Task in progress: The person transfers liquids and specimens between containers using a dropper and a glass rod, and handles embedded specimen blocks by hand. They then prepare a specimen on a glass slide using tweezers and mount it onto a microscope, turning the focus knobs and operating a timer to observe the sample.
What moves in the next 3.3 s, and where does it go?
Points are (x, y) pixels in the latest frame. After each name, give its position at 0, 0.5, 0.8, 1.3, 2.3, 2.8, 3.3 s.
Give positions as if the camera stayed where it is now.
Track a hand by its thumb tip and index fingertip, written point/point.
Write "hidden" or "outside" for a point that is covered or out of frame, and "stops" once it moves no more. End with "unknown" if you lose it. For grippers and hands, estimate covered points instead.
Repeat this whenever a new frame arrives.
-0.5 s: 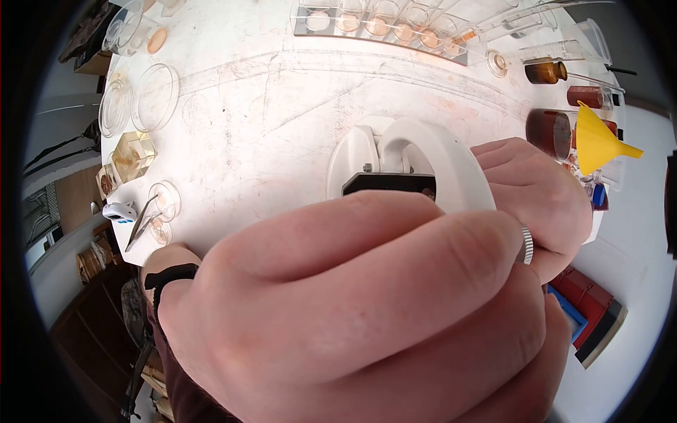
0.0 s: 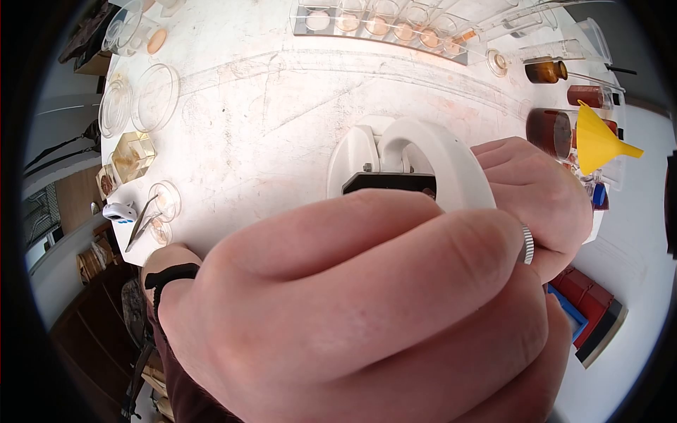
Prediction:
right hand: (478, 305)/(466, 230) (488, 294)/(468, 227) (497, 312)/(490, 227) (506, 315)/(479, 225) (462, 305)/(458, 241) (454, 308)/(457, 236) (454, 305)/(464, 234)

